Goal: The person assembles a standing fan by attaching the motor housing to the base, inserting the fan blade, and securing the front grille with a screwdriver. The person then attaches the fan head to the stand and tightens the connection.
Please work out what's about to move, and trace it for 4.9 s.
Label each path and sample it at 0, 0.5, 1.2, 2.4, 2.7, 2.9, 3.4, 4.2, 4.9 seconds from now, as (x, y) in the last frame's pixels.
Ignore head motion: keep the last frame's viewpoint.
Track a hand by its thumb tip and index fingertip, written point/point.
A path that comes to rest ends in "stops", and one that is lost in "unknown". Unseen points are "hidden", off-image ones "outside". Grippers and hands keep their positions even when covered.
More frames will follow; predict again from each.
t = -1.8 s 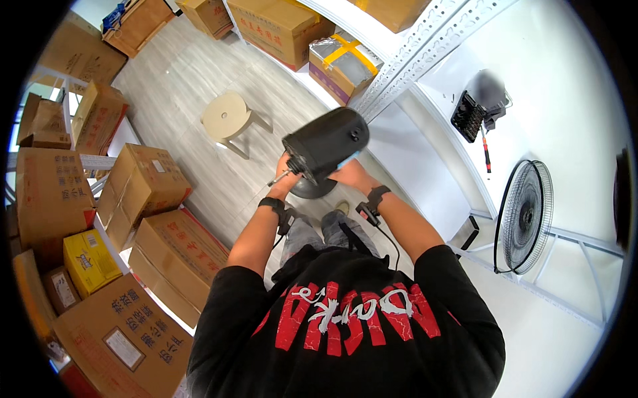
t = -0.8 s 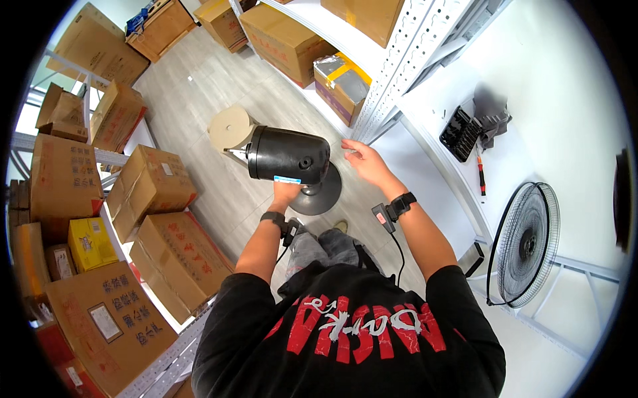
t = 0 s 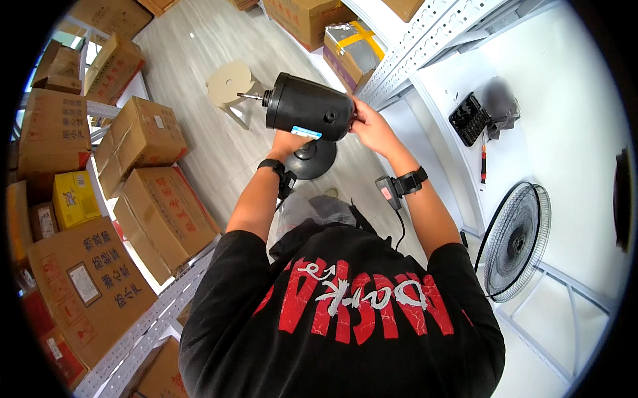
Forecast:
black standing fan body with motor housing: (311, 109) (298, 104) (298, 114) (305, 110) (308, 115) (313, 118) (309, 114) (304, 114) (306, 109)
red and black screwdriver: (483, 162) (483, 162) (483, 162) (483, 162) (483, 162) (489, 152) (486, 157) (492, 161) (483, 139)
left hand: (316, 135)/(310, 115) (311, 133)/(302, 122) (307, 136)/(304, 121) (291, 138)/(294, 119) (290, 142)/(291, 121) (294, 141)/(293, 120) (294, 138)/(285, 118) (261, 141)/(260, 130) (252, 147)/(251, 141)
right hand: (349, 124)/(341, 97) (344, 122)/(337, 94) (347, 127)/(343, 96) (472, 143)/(468, 144) (476, 143)/(472, 144) (484, 148)/(483, 149) (478, 160)/(485, 160) (480, 167)/(485, 167) (475, 147)/(476, 139)

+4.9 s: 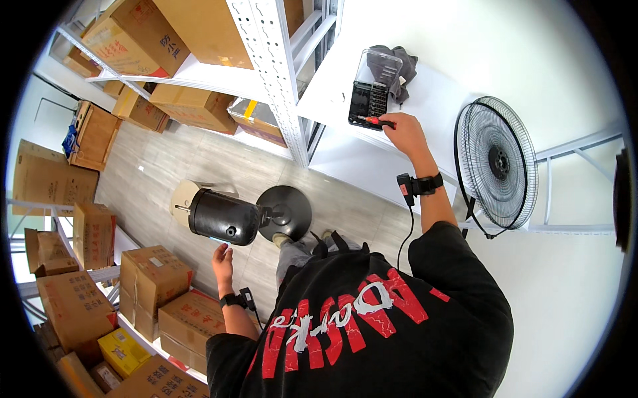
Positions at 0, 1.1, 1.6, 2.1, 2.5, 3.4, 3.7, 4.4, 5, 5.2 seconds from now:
red and black screwdriver: (377, 121) (375, 122) (372, 112) (368, 111) (415, 137) (449, 157) (439, 149) (159, 268) (106, 276) (97, 249)
left hand: (229, 249)/(226, 244) (232, 248)/(231, 245) (177, 244)/(173, 239) (284, 138)/(272, 106) (357, 110)/(359, 100) (351, 121)/(354, 116) (352, 115)/(357, 105) (158, 214)/(163, 202) (108, 240)/(109, 233) (105, 216)/(107, 209)
right hand: (386, 127)/(383, 119) (383, 126)/(381, 119) (386, 119)/(383, 109) (384, 119)/(383, 106) (415, 147)/(415, 134) (436, 172)/(440, 162) (428, 164)/(432, 153) (238, 229)/(227, 217) (151, 261)/(142, 248) (139, 240)/(133, 223)

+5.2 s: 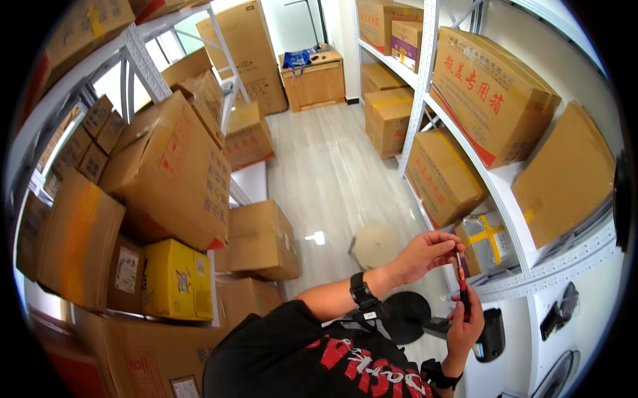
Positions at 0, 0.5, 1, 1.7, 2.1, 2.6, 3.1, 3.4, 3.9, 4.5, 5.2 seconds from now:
red and black screwdriver: (463, 285) (476, 269) (463, 311) (472, 323) (467, 305) (449, 289) (448, 288) (445, 286) (446, 291) (455, 309) (459, 314)
small screw: hidden hidden hidden hidden hidden hidden (483, 274) (478, 277) (480, 283) (491, 284) (494, 290)
left hand: (450, 244)/(458, 242) (474, 220)/(480, 225) (483, 266)/(487, 271) (498, 284)/(501, 290) (491, 274)/(496, 275) (473, 264)/(474, 267) (480, 283)/(480, 291) (475, 290)/(472, 299) (474, 296)/(469, 307) (502, 316)/(512, 324) (503, 324)/(505, 345)
right hand: (462, 304)/(469, 286) (469, 280)/(478, 268) (452, 319)/(464, 315) (460, 329)/(473, 329) (457, 308)/(471, 312) (436, 292)/(446, 299) (436, 282)/(443, 293) (435, 279)/(440, 289) (434, 282)/(438, 295) (446, 298)/(447, 313) (451, 306)/(453, 318)

